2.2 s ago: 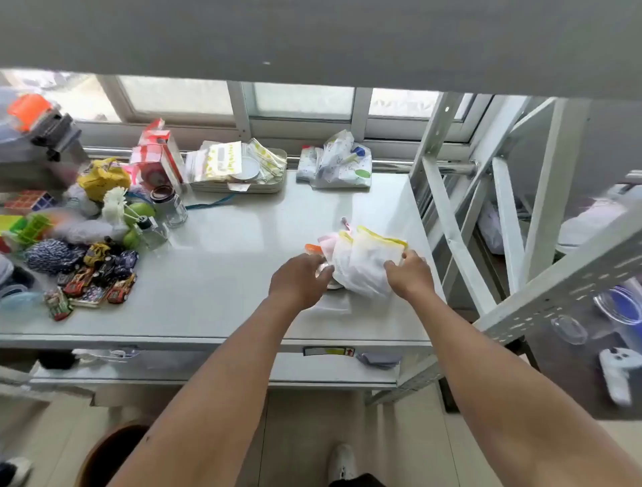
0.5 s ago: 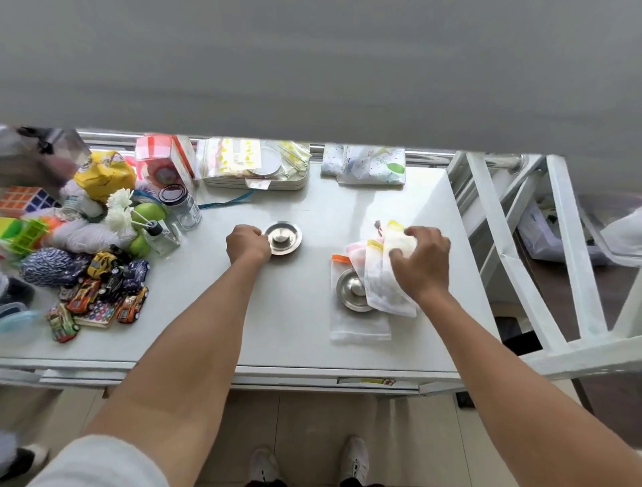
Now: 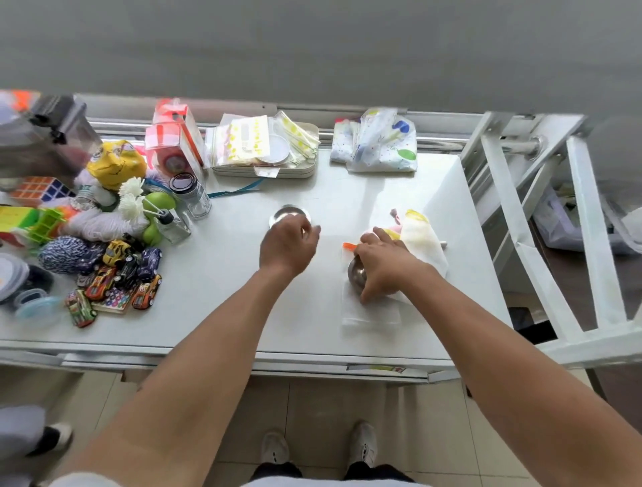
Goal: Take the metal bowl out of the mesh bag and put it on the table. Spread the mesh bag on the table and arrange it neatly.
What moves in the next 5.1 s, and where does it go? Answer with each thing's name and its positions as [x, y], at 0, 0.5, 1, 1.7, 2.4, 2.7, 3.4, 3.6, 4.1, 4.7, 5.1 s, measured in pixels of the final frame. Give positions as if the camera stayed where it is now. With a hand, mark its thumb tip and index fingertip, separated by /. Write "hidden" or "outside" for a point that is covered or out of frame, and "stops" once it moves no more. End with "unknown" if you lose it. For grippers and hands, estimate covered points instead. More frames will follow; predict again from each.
medium metal bowl: [358, 273] [369, 277] [346, 265] [288, 265] stops
large metal bowl: hidden hidden hidden hidden [405, 274] [407, 273] [398, 252] [328, 288] [284, 325] [288, 314] [288, 314]
orange-trimmed mesh bag: [368, 295] [368, 295] [368, 295] [368, 295] [368, 295] [368, 295] [368, 295] [368, 295] [368, 295] [368, 295] [373, 271]
pink-trimmed mesh bag: [385, 227] [385, 227] [385, 227] [385, 227] [408, 245] [402, 245] [408, 270] [408, 270] [408, 270] [408, 270] [436, 231]
yellow-trimmed mesh bag: [399, 251] hidden hidden hidden [422, 287] [422, 286] [428, 280] [415, 284] [412, 285] [414, 280] [436, 258]
yellow-trimmed mesh bag: [422, 244] [422, 244] [422, 244] [422, 244] [422, 244] [422, 244] [422, 244] [422, 244] [422, 244] [422, 244] [453, 230]
left hand: [315, 227]/[309, 234] [364, 273]/[351, 282] [330, 264]/[324, 267] [271, 249]/[261, 246] [397, 275]/[386, 288] [402, 266]/[387, 258] [372, 247]/[367, 247] [302, 276]/[304, 268] [276, 307]/[276, 301] [349, 272]/[334, 258] [389, 304]/[383, 271]
right hand: [363, 302]/[357, 266] [372, 312]/[371, 245] [377, 309]/[376, 243] [377, 300]/[375, 248] [405, 250]/[399, 243] [404, 245]/[405, 239] [426, 237]/[430, 238] [407, 241]/[412, 242] [394, 248]/[399, 250] [375, 265]/[404, 245] [421, 242]/[426, 247]

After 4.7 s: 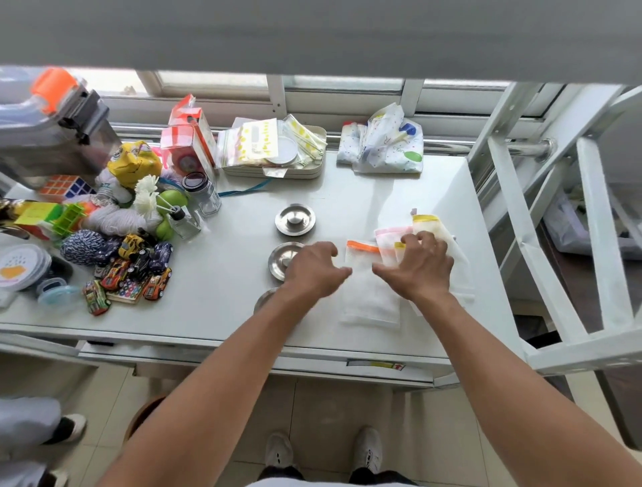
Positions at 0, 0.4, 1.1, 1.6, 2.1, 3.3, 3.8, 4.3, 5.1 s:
orange-trimmed mesh bag: [369, 284] [376, 265] [359, 229] [358, 232] [358, 232] [356, 232] [360, 240] [361, 235] [361, 232]
pink-trimmed mesh bag: [388, 251] [425, 221] [432, 218] [432, 218] [432, 218] [432, 218] [432, 218] [432, 218] [419, 238]
yellow-trimmed mesh bag: [415, 278] [437, 256] [415, 265] [421, 261] [410, 260] [352, 315] stops
yellow-trimmed mesh bag: [446, 252] [450, 225] [449, 244] [441, 237] [449, 242] [453, 246] [453, 248] [453, 248] [465, 243]
left hand: [351, 268]/[337, 255] [390, 301]/[385, 269] [399, 265]/[384, 235] [413, 264]/[390, 259] [403, 246]/[398, 252] [379, 263]/[373, 240] [375, 257]/[371, 232] [361, 266]/[367, 239] [417, 271]/[418, 257]
right hand: [376, 263]/[406, 244] [423, 240]/[428, 246] [402, 229]/[405, 245] [437, 251]/[460, 257] [450, 247]/[459, 251] [470, 241]/[480, 237] [468, 246]/[479, 243] [465, 246]/[475, 244] [476, 237]/[492, 222]

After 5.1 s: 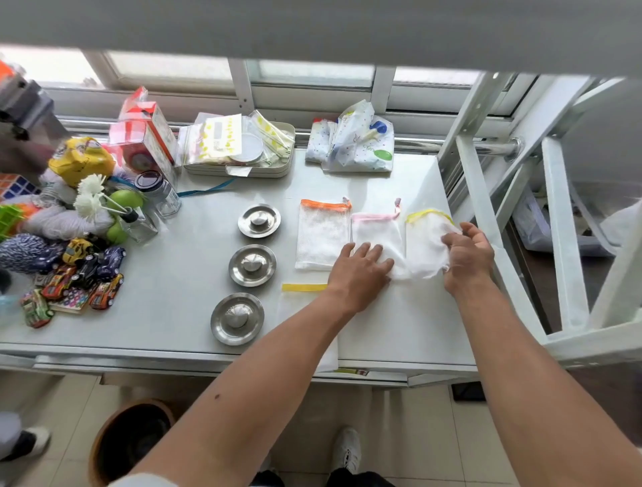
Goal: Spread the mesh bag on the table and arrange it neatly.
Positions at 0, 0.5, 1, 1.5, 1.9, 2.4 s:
yellow-trimmed mesh bag: [304, 316] [304, 316] [307, 322] [317, 322] [312, 310] [312, 310]
yellow-trimmed mesh bag: [429, 244] [432, 279] [392, 308] [391, 326] [389, 313] [384, 312]
left hand: [383, 273]/[385, 258] [341, 265]/[330, 253] [311, 276]/[309, 278] [323, 283]/[327, 270] [378, 356]/[376, 325] [338, 300]/[327, 264]
right hand: [441, 237]/[457, 223] [437, 268]/[418, 236] [390, 282]/[391, 259] [404, 272]/[412, 281] [406, 268]/[416, 278] [397, 269]/[405, 259]

